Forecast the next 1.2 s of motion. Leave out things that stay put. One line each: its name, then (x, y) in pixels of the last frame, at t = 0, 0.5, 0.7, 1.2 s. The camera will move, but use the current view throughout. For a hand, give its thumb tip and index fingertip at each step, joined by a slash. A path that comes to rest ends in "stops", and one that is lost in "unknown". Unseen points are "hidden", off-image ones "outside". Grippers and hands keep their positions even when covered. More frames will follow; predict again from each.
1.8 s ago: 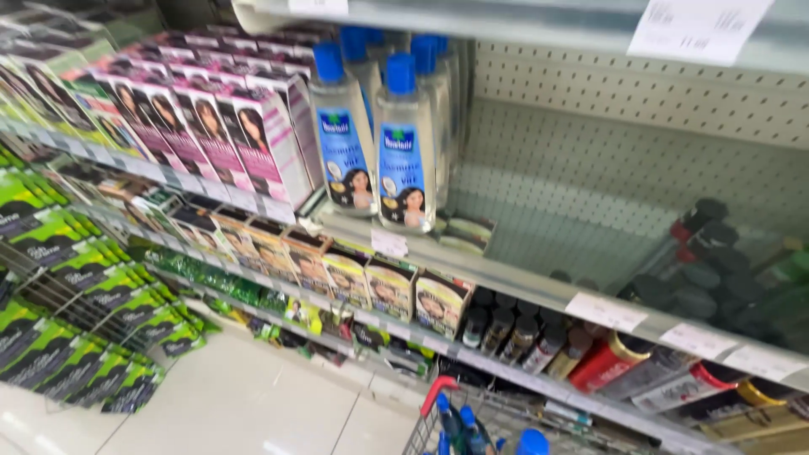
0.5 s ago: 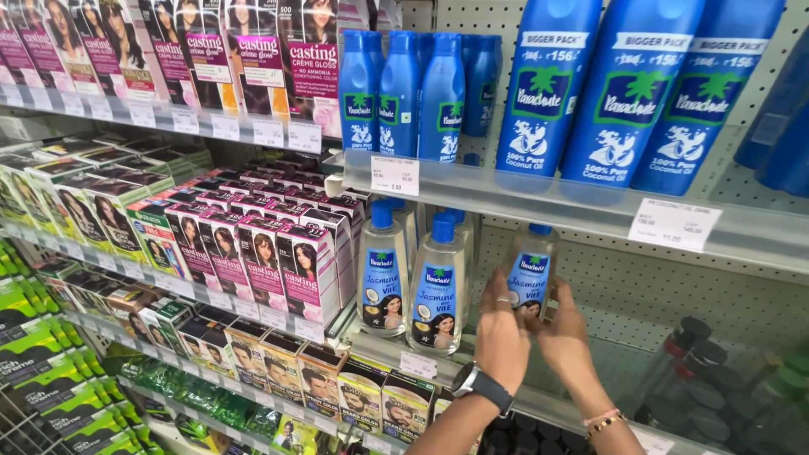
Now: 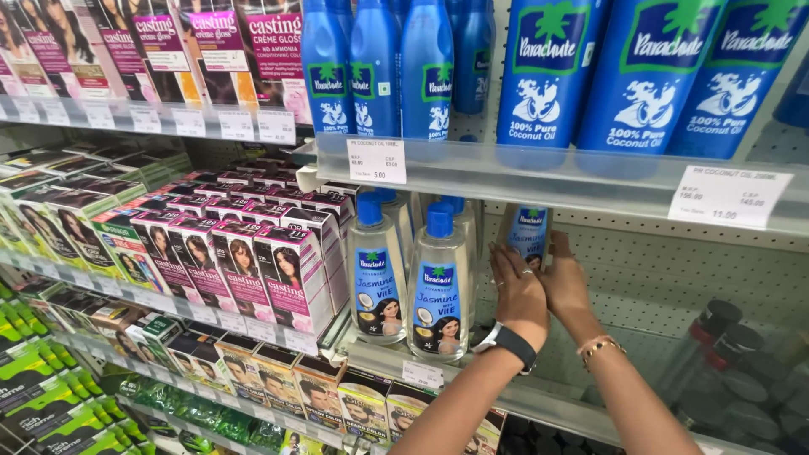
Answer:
clear jasmine hair oil bottle with blue cap: (527, 230) (519, 228) (517, 221) (516, 214)
right hand: (532, 261)/(551, 234) (518, 252)/(544, 228) (515, 248)/(540, 223) (517, 245)/(540, 213)

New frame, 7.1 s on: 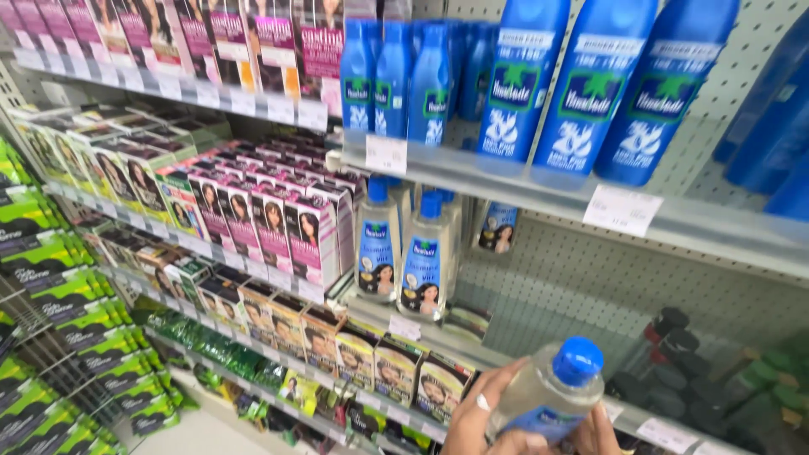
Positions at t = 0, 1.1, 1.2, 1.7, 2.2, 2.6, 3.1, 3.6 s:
clear jasmine hair oil bottle with blue cap: (546, 404) (503, 264) (501, 255) (499, 237) (498, 229) stops
left hand: (531, 431)/(523, 364) (495, 292)/(474, 245) (495, 289)/(478, 243) (493, 277)/(485, 233) (493, 274)/(482, 234) (493, 280)/(481, 235) (495, 283)/(486, 243) (499, 292)/(488, 246)
right hand: (534, 425)/(583, 370) (500, 291)/(532, 246) (501, 285)/(529, 242) (498, 261)/(524, 219) (498, 262)/(525, 220) (499, 265)/(525, 223) (496, 263)/(528, 223) (492, 251)/(528, 219)

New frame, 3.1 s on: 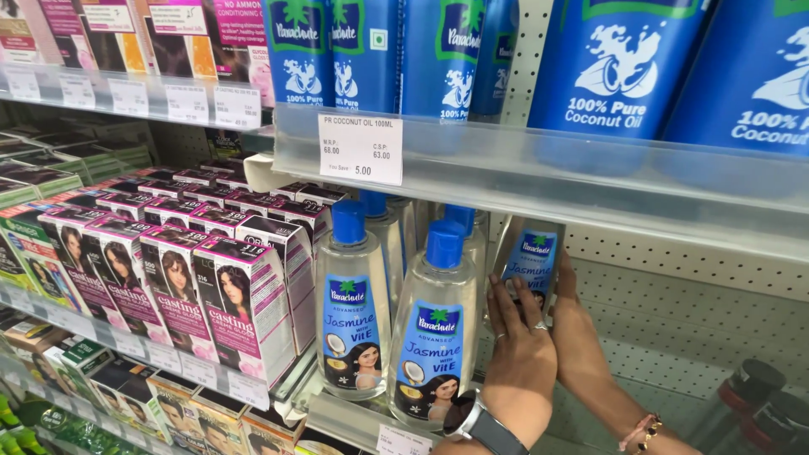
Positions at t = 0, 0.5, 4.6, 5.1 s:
clear jasmine hair oil bottle with blue cap: (530, 263) (530, 264) hidden (526, 294)
right hand: (525, 310)/(564, 250) (519, 295)/(564, 246) unknown

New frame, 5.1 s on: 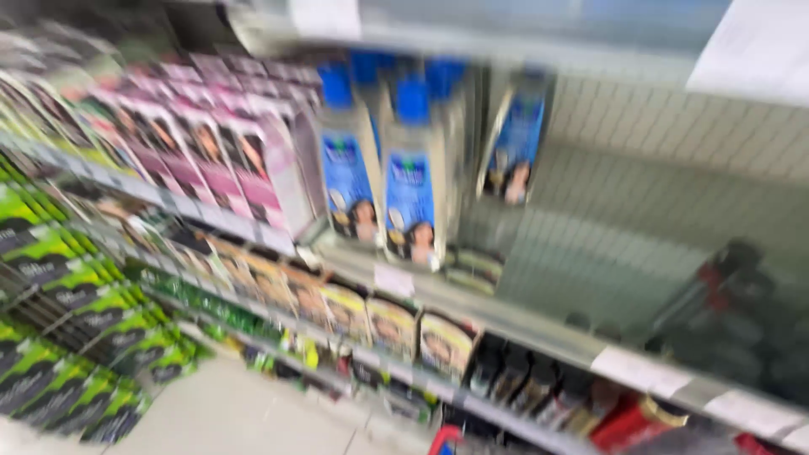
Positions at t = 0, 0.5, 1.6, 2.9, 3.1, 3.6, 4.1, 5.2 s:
clear jasmine hair oil bottle with blue cap: hidden (544, 276) (503, 167) (509, 148) (509, 147) (511, 144) (511, 155) (511, 155)

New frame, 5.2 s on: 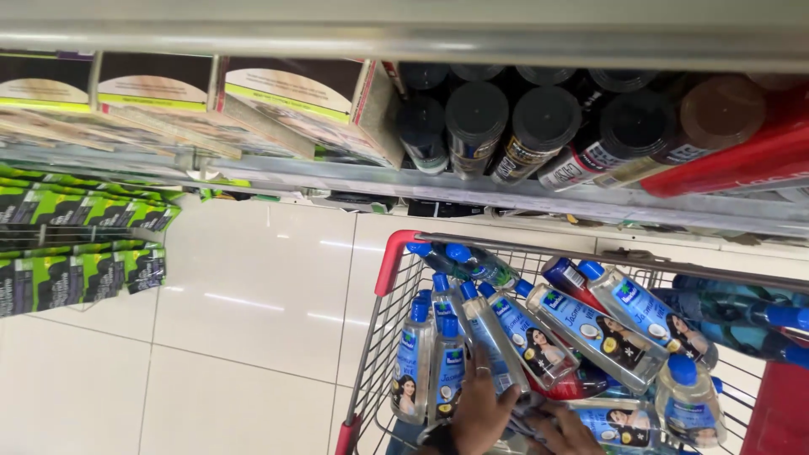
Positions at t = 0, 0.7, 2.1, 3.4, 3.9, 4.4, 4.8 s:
clear jasmine hair oil bottle with blue cap: (594, 335) (594, 335) (579, 354) hidden hidden hidden hidden
grey cloth: (528, 423) (615, 344) (568, 406) hidden hidden hidden hidden
left hand: (521, 389)/(482, 344) (557, 353)/(551, 341) (597, 374)/(543, 326) unknown
right hand: (531, 442)/(531, 413) (603, 368)/(615, 339) (542, 425)/(577, 388) unknown

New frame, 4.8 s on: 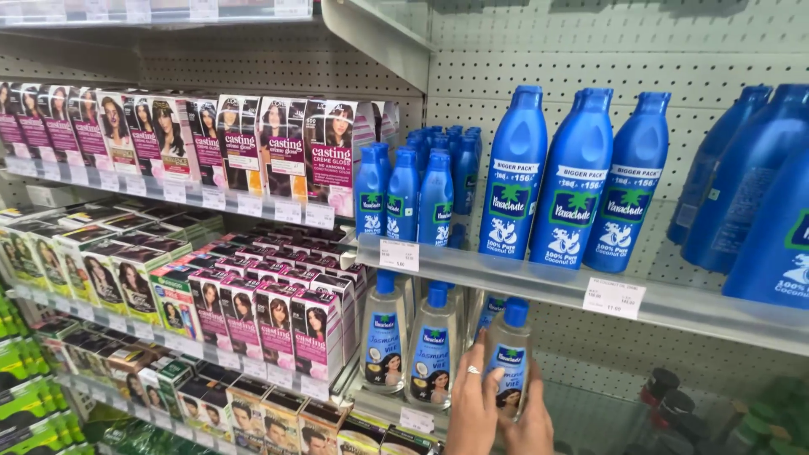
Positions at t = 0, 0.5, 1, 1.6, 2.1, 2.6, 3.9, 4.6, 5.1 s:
clear jasmine hair oil bottle with blue cap: (507, 364) (499, 353) (502, 346) (504, 343) (505, 334) (507, 337) hidden hidden hidden
left hand: (497, 370)/(480, 330) (495, 395)/(475, 356) (493, 400)/(485, 361) (495, 410)/(487, 370) (495, 405)/(490, 366) (496, 406)/(492, 366) outside outside outside
right hand: (492, 399)/(531, 359) (494, 383)/(531, 345) (492, 386)/(546, 343) (494, 397)/(542, 341) (498, 398)/(544, 335) (502, 392)/(547, 339) outside outside outside

